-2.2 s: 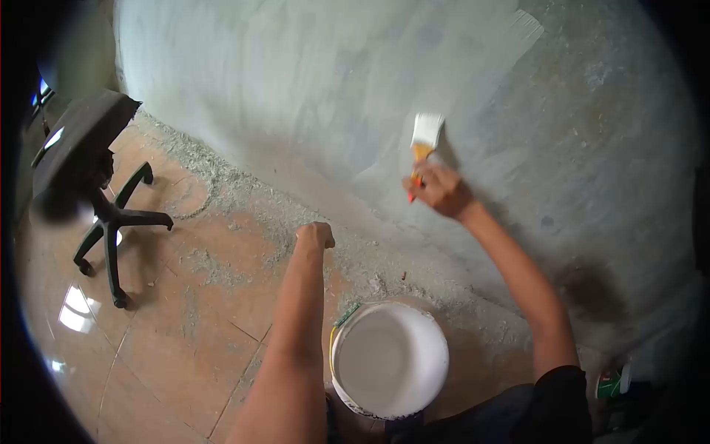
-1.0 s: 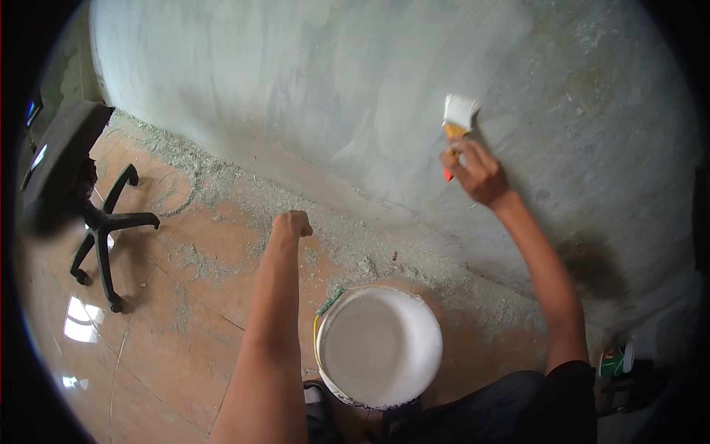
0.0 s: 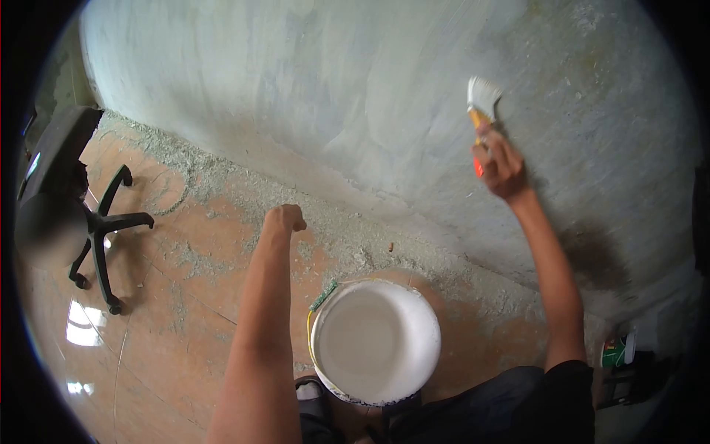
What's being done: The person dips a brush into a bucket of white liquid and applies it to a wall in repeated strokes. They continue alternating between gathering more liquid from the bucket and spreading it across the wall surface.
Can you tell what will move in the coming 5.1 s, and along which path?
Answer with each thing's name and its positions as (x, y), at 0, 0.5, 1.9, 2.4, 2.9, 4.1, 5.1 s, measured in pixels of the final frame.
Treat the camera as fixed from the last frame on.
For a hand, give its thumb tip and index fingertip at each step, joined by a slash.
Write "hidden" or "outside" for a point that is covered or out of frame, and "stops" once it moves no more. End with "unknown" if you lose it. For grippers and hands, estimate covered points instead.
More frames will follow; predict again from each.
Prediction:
paintbrush with yellow and orange handle: (479, 119) (505, 85) outside (481, 52) outside (508, 93) (529, 71)
right hand: (478, 147)/(480, 145) (518, 86)/(526, 81) outside (484, 78)/(478, 71) outside (513, 120)/(513, 116) (531, 97)/(528, 89)

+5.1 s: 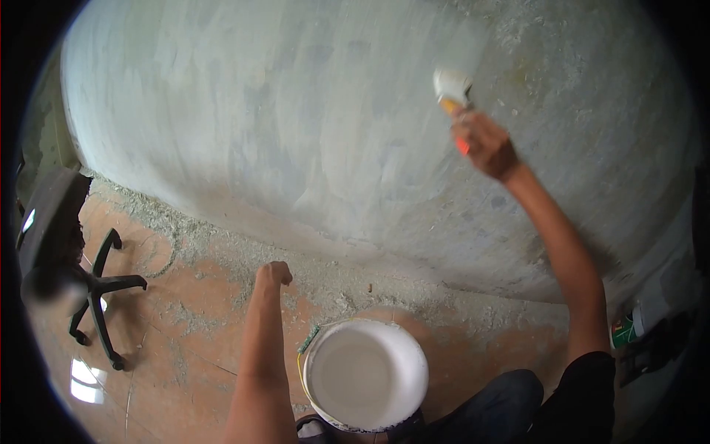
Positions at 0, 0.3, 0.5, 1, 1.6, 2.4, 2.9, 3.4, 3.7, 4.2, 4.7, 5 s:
paintbrush with yellow and orange handle: (454, 108) (408, 216) (416, 151) (380, 214) (455, 135) (404, 237) (432, 201) (389, 271) (393, 231) (384, 259) (374, 238) (377, 239)
left hand: (286, 283)/(282, 281) (281, 283)/(278, 278) (280, 283)/(278, 279) (283, 284)/(281, 282) (277, 287)/(274, 283) (270, 289)/(269, 286) (281, 287)/(278, 288) (272, 288)/(268, 286) (278, 282)/(274, 283) (273, 290)/(267, 291) stops
right hand: (460, 131)/(455, 126) (413, 222)/(414, 216) (424, 153)/(427, 148) (380, 236)/(380, 234) (458, 156)/(463, 150) (410, 242)/(408, 236) (429, 225)/(428, 225) (391, 281)/(386, 280) (404, 242)/(400, 238) (380, 281)/(382, 279) (368, 253)/(371, 249) (368, 265)/(372, 263)

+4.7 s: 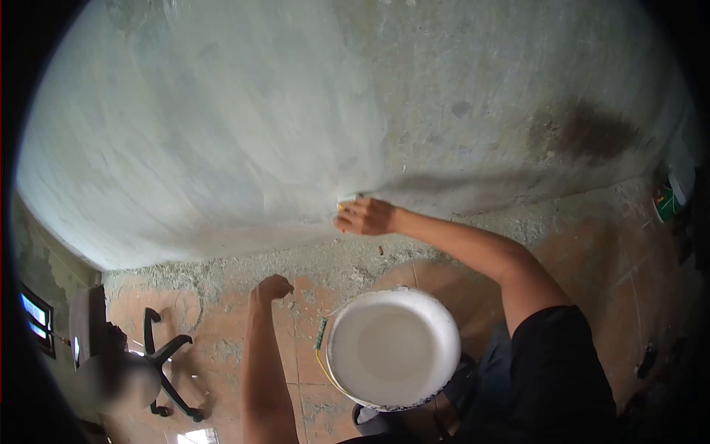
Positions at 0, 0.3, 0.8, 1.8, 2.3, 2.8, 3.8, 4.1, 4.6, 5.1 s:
paintbrush with yellow and orange handle: (344, 208) (339, 211) (373, 221) (359, 232) (305, 99) (371, 145) (396, 79) outside (364, 54) (359, 10)
right hand: (345, 225)/(345, 220) (342, 241)/(344, 237) (373, 242)/(371, 237) (363, 249)/(363, 248) (325, 119)/(315, 115) (385, 171)/(381, 172) (409, 76)/(411, 64) outside (381, 78)/(381, 71) outside

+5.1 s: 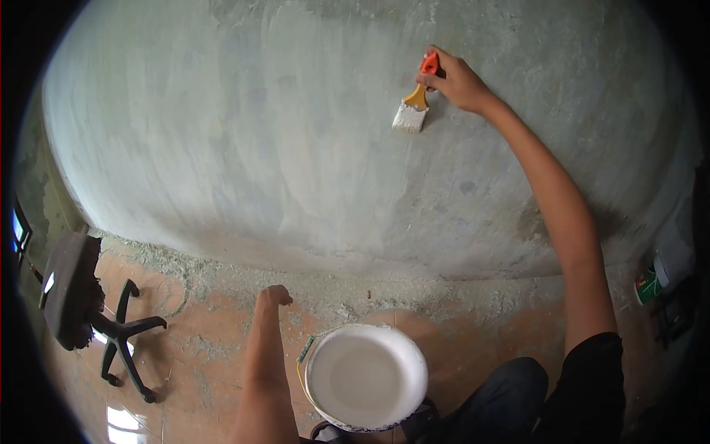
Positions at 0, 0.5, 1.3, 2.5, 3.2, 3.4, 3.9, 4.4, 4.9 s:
paintbrush with yellow and orange handle: (417, 97) (432, 26) (279, 301) (433, 86) (402, 175) (400, 201) (413, 37) (408, 170) (405, 74)
left hand: (289, 305)/(284, 303) (289, 304)/(283, 300) (256, 309)/(251, 309) (302, 300)/(297, 298) (290, 301)/(289, 297) (291, 298)/(290, 295) (292, 299)/(286, 296) (290, 299)/(284, 298) (298, 297)/(296, 294)
right hand: (417, 76)/(427, 71) (428, 24)/(436, 20) (263, 303)/(253, 300) (439, 69)/(446, 62) (402, 204)/(399, 203) (403, 207)/(405, 203) (417, 57)/(414, 55) (410, 172)/(420, 168) (407, 96)/(403, 95)

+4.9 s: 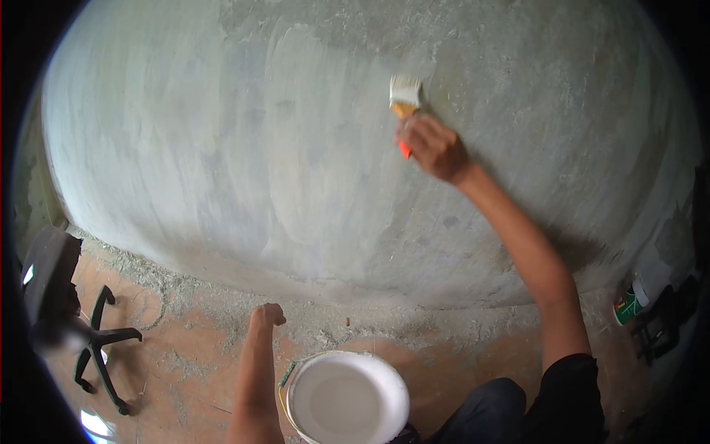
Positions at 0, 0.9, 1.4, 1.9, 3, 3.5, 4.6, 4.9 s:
paintbrush with yellow and orange handle: (405, 112) (402, 230) (434, 117) (462, 75) (405, 254) (450, 89) (434, 178) (397, 268)
right hand: (405, 134)/(401, 133) (405, 249)/(407, 244) (437, 93)/(444, 90) (472, 90)/(474, 87) (408, 264)/(416, 254) (452, 105)/(465, 100) (433, 200)/(440, 197) (401, 263)/(411, 259)

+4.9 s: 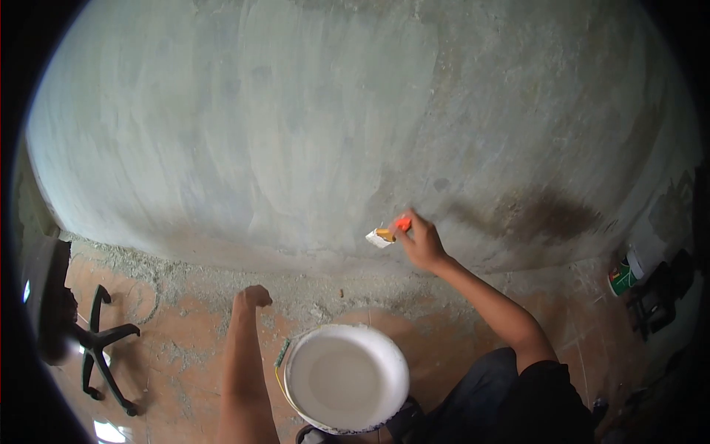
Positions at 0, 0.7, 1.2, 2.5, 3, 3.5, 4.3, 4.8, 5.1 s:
paintbrush with yellow and orange handle: (387, 233) (388, 229) (429, 156) (400, 164) (385, 227) (416, 153) (384, 208) (371, 224) (401, 160)
right hand: (391, 228)/(401, 223) (418, 196)/(415, 202) (452, 164)/(446, 161) (399, 191)/(399, 192) (387, 252)/(388, 249) (410, 177)/(418, 173) (411, 183)/(405, 188) (410, 182)/(400, 191) (453, 144)/(440, 145)

